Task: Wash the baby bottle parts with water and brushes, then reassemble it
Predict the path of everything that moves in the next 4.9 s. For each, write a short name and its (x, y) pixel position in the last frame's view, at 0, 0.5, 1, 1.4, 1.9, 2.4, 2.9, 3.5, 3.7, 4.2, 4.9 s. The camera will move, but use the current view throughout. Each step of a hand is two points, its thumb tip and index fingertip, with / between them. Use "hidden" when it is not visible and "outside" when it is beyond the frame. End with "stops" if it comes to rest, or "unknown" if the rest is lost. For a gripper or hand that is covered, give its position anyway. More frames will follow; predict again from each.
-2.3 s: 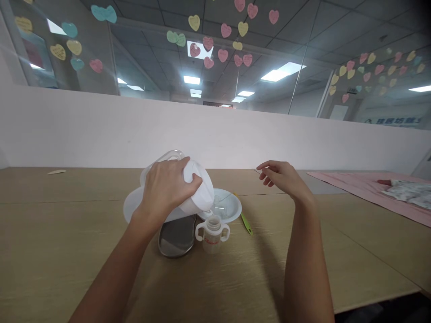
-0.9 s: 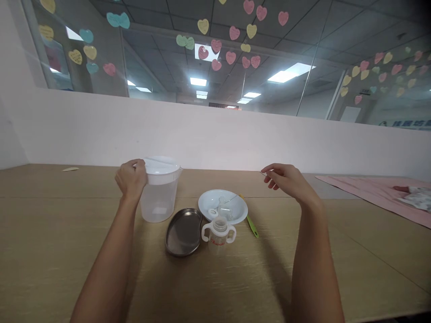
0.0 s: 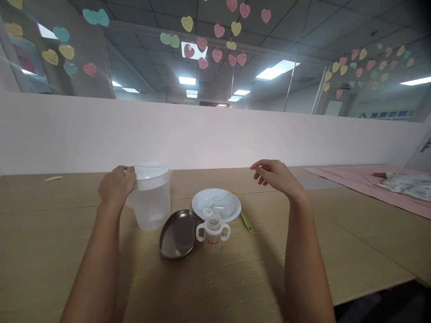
yellow sponge brush with green handle: (244, 217) (244, 217) (241, 208) (239, 204) (252, 180) (236, 182) (227, 187) (228, 194) stops
weighted bottle straw: (223, 198) (223, 198) (220, 199) (220, 201) (216, 181) (212, 187) (203, 175) (190, 186) (178, 215) (175, 227) hidden
left hand: (130, 169)/(126, 170) (211, 186)/(209, 193) (214, 204)/(214, 210) (214, 203)/(213, 207) (216, 186)/(216, 184) (216, 179)/(217, 183) (206, 175)/(207, 177) (195, 186)/(195, 188) (186, 208)/(184, 209) (190, 210)/(184, 212) (223, 213)/(226, 208)
right hand: (259, 172)/(252, 172) (248, 208)/(246, 211) (241, 209)/(242, 213) (241, 208)/(242, 212) (255, 191)/(254, 187) (241, 196)/(237, 188) (235, 199)/(230, 191) (238, 202)/(233, 197) (240, 200)/(236, 197) stops

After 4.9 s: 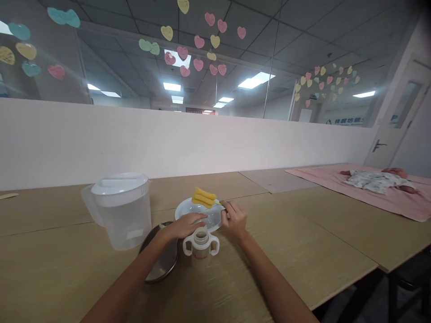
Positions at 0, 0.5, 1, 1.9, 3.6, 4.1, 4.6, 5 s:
clear bottle cap: (209, 220) (207, 220) (192, 191) (192, 205) (170, 235) (170, 246) stops
left hand: (207, 223)/(211, 218) (209, 219)/(211, 217) (196, 190)/(196, 186) (199, 212)/(205, 186) (174, 238)/(183, 221) (187, 221)/(194, 211) (205, 226)/(206, 224) (209, 228)/(213, 225)
right hand: (227, 209)/(219, 204) (226, 210)/(219, 205) (229, 208)/(223, 203) (222, 208)/(211, 202) (218, 208)/(217, 206) stops

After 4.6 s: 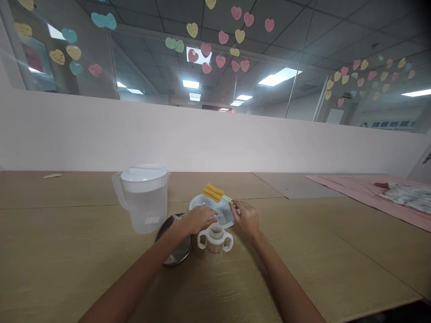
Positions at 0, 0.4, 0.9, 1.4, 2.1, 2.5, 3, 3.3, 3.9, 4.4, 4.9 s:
yellow sponge brush with green handle: (222, 196) (221, 196) (221, 197) (221, 197) (222, 196) (232, 191) (228, 193) (228, 193) stops
clear silicone nipple: hidden hidden hidden (215, 216) (206, 205) (202, 189) (204, 189) (206, 188) stops
left hand: (218, 221)/(219, 219) (222, 223)/(226, 221) (223, 224)/(223, 220) (219, 221)/(220, 220) (210, 209)/(209, 207) (206, 195)/(206, 191) (212, 191)/(205, 187) (213, 192)/(202, 179) (209, 188)/(209, 182) (209, 190)/(206, 185) (209, 193)/(212, 192)

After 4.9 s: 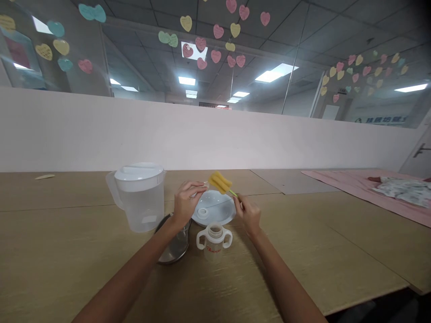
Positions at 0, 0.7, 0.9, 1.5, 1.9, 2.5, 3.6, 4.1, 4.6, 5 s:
clear silicone nipple: (205, 185) (207, 190) (208, 188) (208, 195) (210, 190) (206, 184) (207, 180) (206, 183) (208, 188) (207, 191)
left hand: (206, 191)/(208, 189) (207, 197)/(213, 198) (208, 198)/(213, 199) (209, 199)/(213, 200) (208, 199)/(213, 199) (207, 188)/(204, 183) (206, 182)/(210, 184) (210, 186)/(211, 191) (210, 191)/(212, 194) (207, 195)/(207, 201)

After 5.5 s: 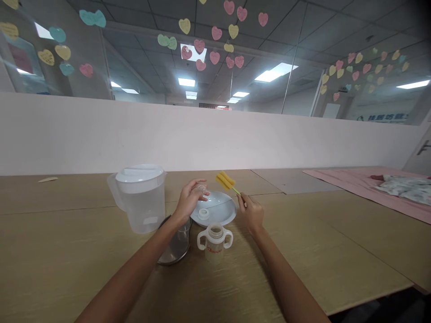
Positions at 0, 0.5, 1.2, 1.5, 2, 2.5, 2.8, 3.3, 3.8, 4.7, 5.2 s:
yellow sponge brush with green handle: (232, 187) (232, 187) (232, 188) (232, 188) (231, 189) (230, 189) (228, 189) (225, 194) (218, 198) (241, 186) (240, 187)
clear silicone nipple: (202, 189) (189, 207) (175, 233) (176, 234) (173, 242) (173, 242) (173, 242) (173, 242) (173, 242) (173, 242) hidden
white bottle collar ring: (203, 213) (203, 213) (203, 213) (203, 213) (203, 213) (203, 213) (203, 215) (203, 199) (204, 182) (174, 231) (175, 241)
left hand: (205, 189)/(207, 182) (185, 216)/(191, 212) (182, 232)/(183, 226) (180, 231)/(179, 227) (172, 235)/(178, 231) (200, 213)/(206, 214) (206, 215)/(205, 218) (205, 204)/(206, 195) (207, 191)/(206, 179) (176, 233)/(180, 228) (182, 235)/(191, 221)
right hand: (240, 197)/(239, 195) (239, 197)/(240, 197) (240, 198)/(241, 198) (239, 198)/(241, 198) (241, 200)/(240, 198) (241, 200)/(239, 198) (240, 200)/(238, 199) (236, 204)/(233, 202) (234, 207)/(231, 204) (250, 198)/(248, 197) (249, 199)/(247, 197)

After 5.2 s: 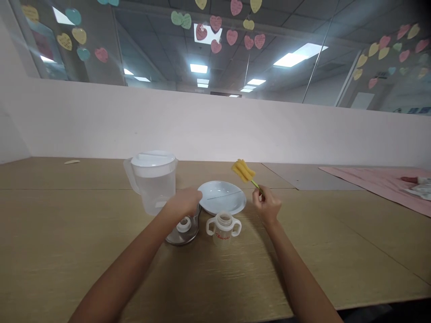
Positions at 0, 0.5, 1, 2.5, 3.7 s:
yellow sponge brush with green handle: (250, 178) (244, 180) (257, 168) (239, 192) (242, 196)
baby bottle with white handles: (224, 227) (229, 228) (223, 175) (218, 191) (220, 193)
left hand: (192, 218)/(200, 206) (232, 242)/(232, 219) (229, 187)/(223, 164) (221, 195)/(232, 187) (224, 199)/(234, 193)
right hand: (259, 190)/(256, 188) (257, 194)/(251, 190) (263, 188)/(261, 179) (249, 188)/(252, 200) (257, 189)/(257, 202)

